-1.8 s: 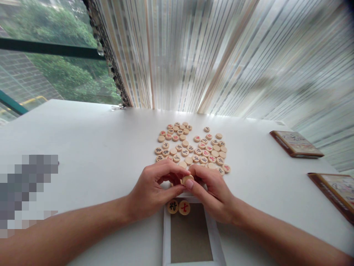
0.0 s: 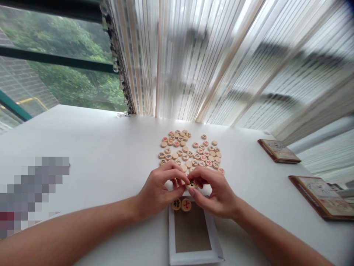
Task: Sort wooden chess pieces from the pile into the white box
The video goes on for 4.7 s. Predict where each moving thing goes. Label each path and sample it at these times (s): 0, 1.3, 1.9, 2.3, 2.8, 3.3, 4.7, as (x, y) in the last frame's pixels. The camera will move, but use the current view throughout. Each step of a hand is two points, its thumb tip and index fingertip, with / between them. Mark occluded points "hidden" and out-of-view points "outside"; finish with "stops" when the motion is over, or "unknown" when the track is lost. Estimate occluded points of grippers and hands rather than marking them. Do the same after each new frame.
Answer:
round wooden chess piece with black 士 character: (191, 185) (199, 209) (197, 205) stops
left hand: (187, 186)/(189, 187) (183, 178)/(185, 176) (184, 188)/(190, 179) (184, 191)/(193, 181) stops
right hand: (190, 189)/(189, 186) (201, 213)/(197, 212) (199, 209)/(196, 205) (198, 208)/(197, 206) (198, 216)/(199, 215) (194, 228)/(189, 225) (200, 208)/(198, 213)

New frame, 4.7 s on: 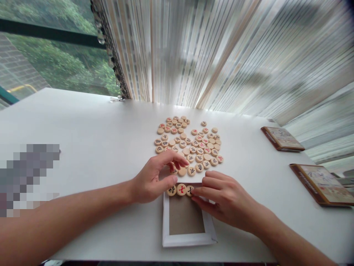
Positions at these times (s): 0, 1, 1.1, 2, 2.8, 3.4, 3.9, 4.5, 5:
round wooden chess piece with black 士 character: (204, 123) (204, 123) (204, 123) hidden (208, 128) (193, 159) (191, 158) (184, 157) (185, 156)
left hand: (178, 178)/(188, 168) (169, 154)/(175, 157) (167, 149)/(171, 153) (165, 152)/(172, 154) (166, 150)/(172, 154) (173, 153)/(175, 153) (190, 160)/(187, 161) (186, 161)/(190, 159) (185, 160)/(190, 154)
right hand: (195, 195)/(193, 199) (203, 177)/(203, 183) (208, 166)/(206, 171) unknown

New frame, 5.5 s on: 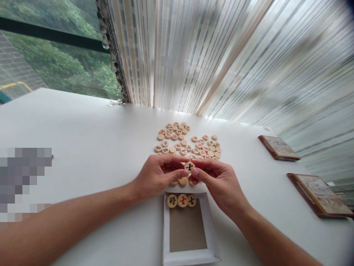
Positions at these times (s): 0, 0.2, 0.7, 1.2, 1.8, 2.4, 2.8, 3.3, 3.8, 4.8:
round wooden chess piece with black 士 character: (189, 167) (189, 169) (191, 175) (190, 172) (192, 175) (191, 169) (190, 167) (189, 167) (190, 170) (191, 177)
left hand: (189, 174)/(190, 161) (190, 177)/(192, 163) (191, 181)/(194, 175) (191, 180)/(194, 169) (191, 180)/(194, 173) (189, 176)/(192, 166) (188, 173)/(189, 163) (189, 175)/(191, 162) (189, 178)/(193, 163) (192, 185)/(196, 175)
right hand: (190, 171)/(190, 163) (187, 179)/(190, 166) (185, 182)/(193, 175) (190, 175)/(191, 170) (185, 182)/(191, 179) (190, 172)/(186, 170) (188, 176)/(189, 162) (189, 175)/(188, 164) (192, 170)/(189, 178) (188, 173)/(193, 186)

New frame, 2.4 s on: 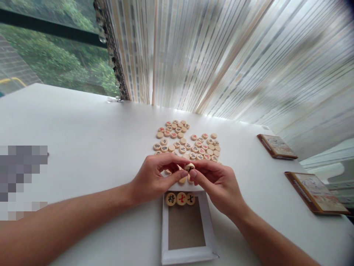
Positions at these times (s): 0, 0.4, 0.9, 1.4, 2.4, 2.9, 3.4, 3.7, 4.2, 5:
round wooden chess piece with black 士 character: (190, 168) (189, 165) (189, 166) (189, 169) (191, 175) (191, 175) (191, 176) (191, 175) (189, 171) (190, 179)
left hand: (188, 175)/(191, 164) (187, 172)/(188, 161) (188, 173)/(190, 160) (188, 177)/(192, 162) (191, 183)/(195, 174) (191, 183)/(194, 172) (191, 184)/(194, 173) (191, 184)/(193, 172) (186, 175)/(190, 172) (186, 180)/(190, 180)
right hand: (189, 170)/(186, 168) (187, 174)/(188, 161) (188, 174)/(187, 163) (191, 169)/(189, 177) (188, 171)/(192, 185) (188, 175)/(192, 185) (189, 176)/(191, 184) (191, 176)/(192, 183) (190, 176)/(189, 172) (187, 186)/(186, 176)

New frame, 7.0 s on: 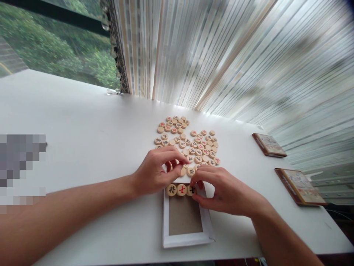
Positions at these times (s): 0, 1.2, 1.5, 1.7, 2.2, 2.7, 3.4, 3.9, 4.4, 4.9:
left hand: (180, 166)/(189, 167) (179, 166)/(189, 168) (172, 148)/(177, 148) (170, 142)/(173, 141) (171, 142)/(173, 142) (169, 144)/(174, 143) (170, 142)/(174, 141) (177, 114)/(182, 113) (164, 118)/(168, 117) (162, 125)/(167, 125)
right hand: (196, 195)/(197, 193) (204, 165)/(205, 169) (213, 146)/(214, 154) (215, 143)/(215, 152) (213, 144)/(213, 153) (213, 143)/(213, 153) (212, 143)/(212, 153) (210, 144)/(210, 154) (210, 143)/(211, 153) (209, 142)/(207, 148)

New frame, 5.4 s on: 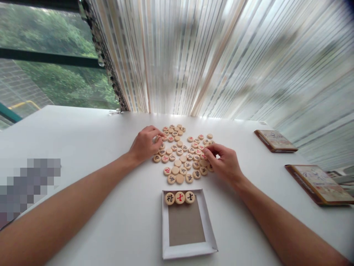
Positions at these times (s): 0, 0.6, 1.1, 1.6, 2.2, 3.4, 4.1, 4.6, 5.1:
right hand: (204, 150)/(204, 155) (203, 151)/(203, 157) (203, 151)/(203, 156) (207, 147)/(205, 156) (214, 136)/(210, 137) (213, 129)/(211, 130) (202, 138)/(200, 137) (201, 140)/(199, 138) (202, 141)/(202, 140)

